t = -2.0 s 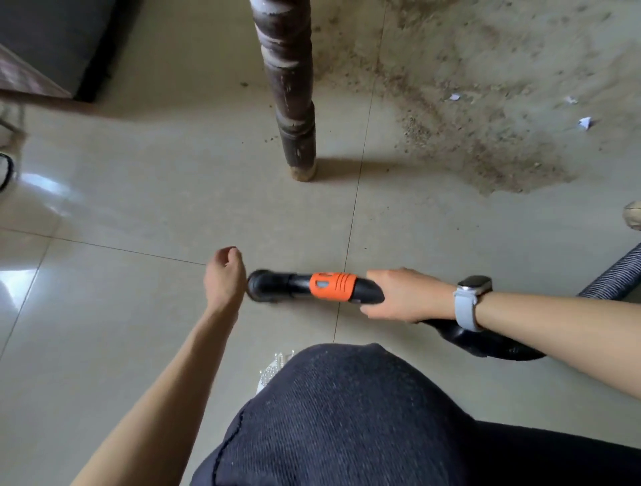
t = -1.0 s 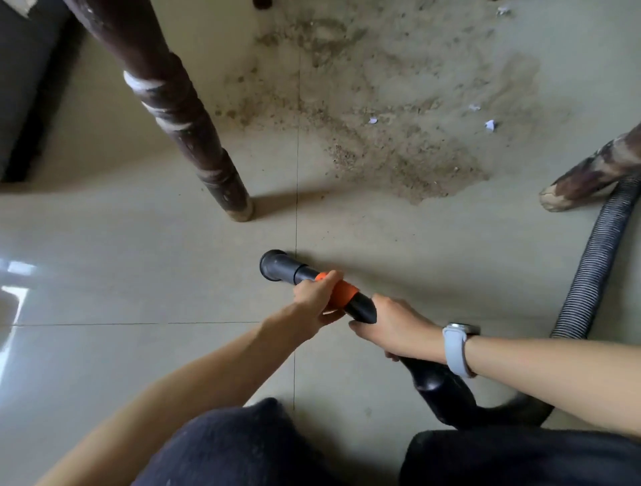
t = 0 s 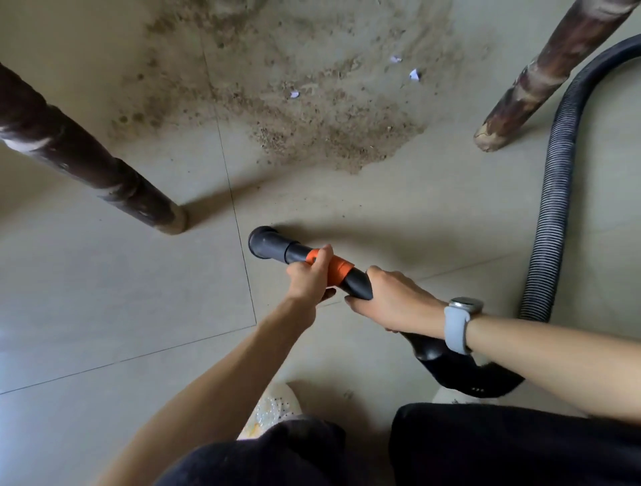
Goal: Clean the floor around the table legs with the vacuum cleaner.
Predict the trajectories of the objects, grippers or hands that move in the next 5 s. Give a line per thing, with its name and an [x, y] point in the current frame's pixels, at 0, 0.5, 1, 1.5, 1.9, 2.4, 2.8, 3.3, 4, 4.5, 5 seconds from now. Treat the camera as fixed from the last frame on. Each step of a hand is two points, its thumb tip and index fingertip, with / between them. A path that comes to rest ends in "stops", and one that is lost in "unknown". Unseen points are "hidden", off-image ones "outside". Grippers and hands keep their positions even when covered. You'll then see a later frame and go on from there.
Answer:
black and orange vacuum wand with hose: [358, 284] [388, 308] [387, 272] [390, 259] [330, 258] [349, 254] [403, 287] [411, 270] [463, 298] [466, 289] [449, 255]
left hand: [327, 245]/[318, 258] [346, 282]/[337, 302] [355, 237]/[350, 251] [363, 222]/[356, 237] [298, 214]/[297, 229] [317, 207]/[315, 222] [367, 235]/[357, 245] [379, 218]/[371, 234] [423, 240]/[408, 256] [430, 230]/[413, 243] [426, 195]/[410, 210]
right hand: [345, 296]/[369, 293] [387, 325]/[397, 319] [379, 282]/[401, 278] [382, 273]/[400, 268] [325, 276]/[345, 271] [344, 270]/[371, 274] [400, 304]/[427, 310] [411, 282]/[432, 292] [464, 314]/[481, 321] [467, 303]/[481, 311] [448, 267]/[457, 281]

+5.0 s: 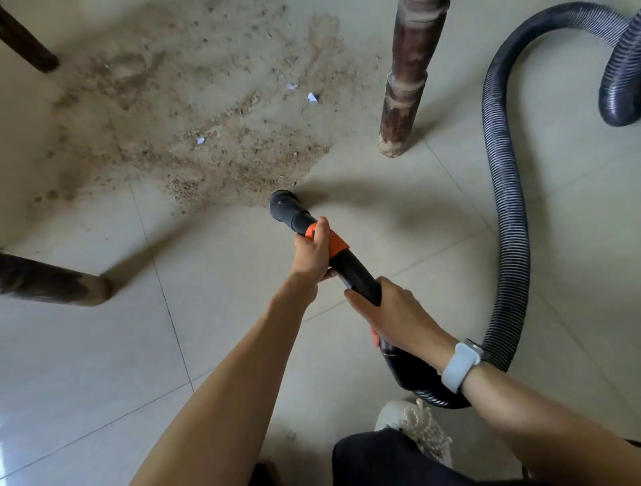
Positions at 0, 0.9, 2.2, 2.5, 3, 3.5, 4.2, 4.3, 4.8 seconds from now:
black and orange vacuum wand with hose: [355, 275] [268, 263] [210, 233] [234, 246] [208, 223] [213, 219] [261, 245] [260, 243] [221, 212]
left hand: [322, 218]/[319, 234] [236, 217]/[244, 233] [183, 202]/[191, 220] [206, 213]/[203, 228] [184, 193]/[190, 208] [190, 187]/[196, 202] [237, 209]/[229, 222] [235, 207]/[228, 220] [200, 182]/[206, 195]
right hand: [347, 291]/[364, 301] [257, 281]/[283, 286] [197, 249]/[228, 249] [222, 261]/[252, 262] [195, 237]/[224, 239] [199, 233]/[228, 238] [247, 260]/[276, 265] [245, 258]/[274, 263] [206, 223]/[234, 227]

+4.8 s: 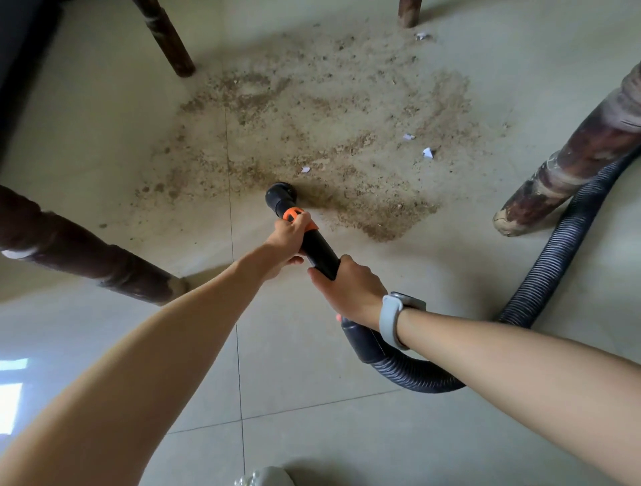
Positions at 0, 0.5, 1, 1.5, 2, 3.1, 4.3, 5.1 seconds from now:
black and orange vacuum wand with hose: [320, 253] [322, 246] [347, 267] [363, 311] [379, 302] [445, 319] [492, 280] [476, 278]
left hand: [307, 218]/[305, 229] [310, 210]/[306, 221] [334, 226]/[326, 237] [345, 265]/[333, 272] [365, 255]/[350, 264] [439, 264]/[420, 267] [498, 227]/[462, 228] [480, 233]/[441, 230]
right hand: [310, 266]/[333, 275] [311, 259]/[334, 269] [337, 282]/[360, 294] [352, 331]/[376, 341] [369, 321]/[392, 332] [432, 332]/[453, 355] [479, 281]/[475, 307] [464, 280]/[450, 303]

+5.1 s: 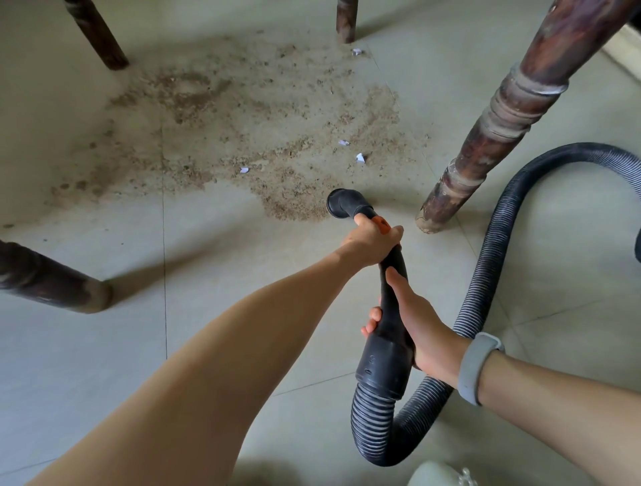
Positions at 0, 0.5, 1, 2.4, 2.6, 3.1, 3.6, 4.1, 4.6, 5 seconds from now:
black and orange vacuum wand with hose: [393, 269] [384, 274] [370, 271] [344, 246] [350, 263] [342, 263] [327, 239] [337, 280] [320, 262] [307, 237]
left hand: [396, 228]/[366, 227] [385, 237]/[354, 232] [374, 233]/[343, 231] [352, 207]/[335, 212] [353, 220]/[336, 224] [341, 223]/[317, 227] [333, 196]/[320, 204] [335, 234]/[326, 240] [315, 216]/[299, 221] [307, 194]/[291, 200]
right hand: [379, 269]/[369, 292] [371, 277]/[368, 306] [357, 275]/[360, 307] [328, 247]/[327, 275] [334, 266]/[335, 293] [326, 268]/[330, 297] [309, 241]/[314, 267] [319, 286]/[328, 317] [299, 266]/[307, 293] [287, 240]/[293, 265]

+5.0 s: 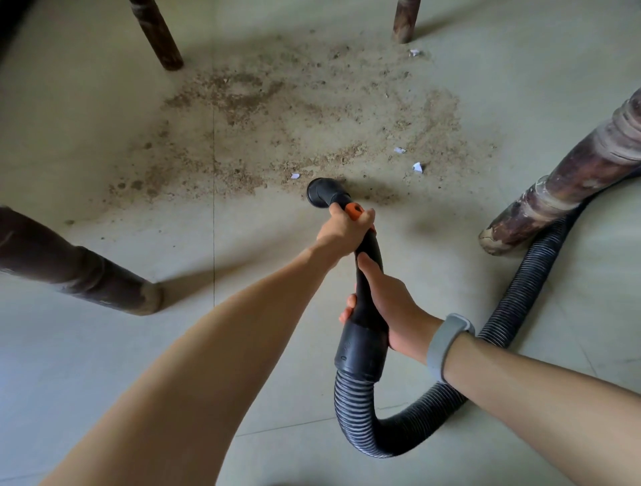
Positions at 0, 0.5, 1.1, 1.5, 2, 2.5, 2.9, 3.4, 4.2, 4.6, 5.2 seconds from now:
black and orange vacuum wand with hose: [369, 256] [355, 248] [326, 257] [305, 267] [271, 281] [228, 276] [236, 261] [253, 255] [267, 262] [261, 242] [283, 247]
left hand: [370, 209]/[349, 213] [356, 203]/[339, 208] [321, 204]/[312, 209] [297, 209]/[296, 221] [246, 222]/[260, 241] [197, 230]/[206, 244] [211, 211]/[221, 227] [238, 203]/[244, 220] [257, 211]/[262, 229] [257, 187]/[258, 213] [279, 191]/[280, 213]
right hand: [351, 259]/[356, 286] [337, 251]/[341, 277] [299, 303]/[311, 311] [293, 337]/[310, 318] [271, 340]/[282, 321] [234, 322]/[246, 300] [235, 305]/[256, 287] [249, 301]/[270, 287] [255, 317]/[274, 305] [247, 284]/[267, 275] [267, 291]/[286, 287]

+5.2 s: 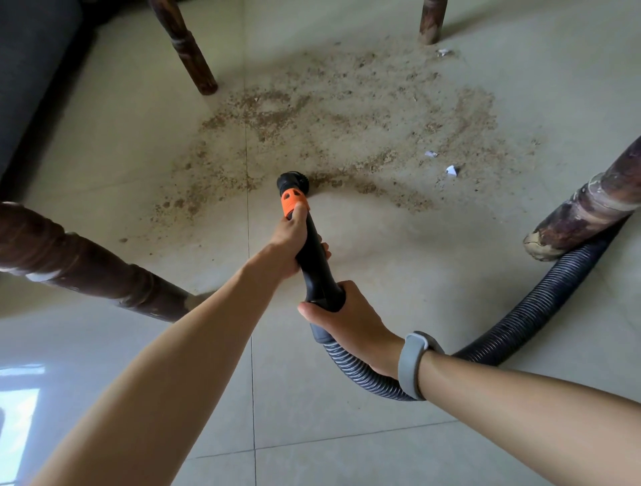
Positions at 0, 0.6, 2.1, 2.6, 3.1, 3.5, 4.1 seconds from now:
black and orange vacuum wand with hose: [314, 260] [318, 258] [351, 224] [369, 260] [384, 257] [368, 230] [385, 213]
left hand: [308, 204]/[310, 226] [318, 197]/[319, 223] [353, 170]/[352, 197] [374, 201]/[369, 228] [391, 200]/[382, 228] [376, 176]/[372, 200] [393, 162]/[389, 185]
right hand: [300, 304]/[318, 299] [306, 307]/[328, 309] [339, 269]/[352, 280] [360, 312]/[370, 316] [380, 311]/[383, 315] [359, 272]/[371, 279] [376, 254]/[380, 260]

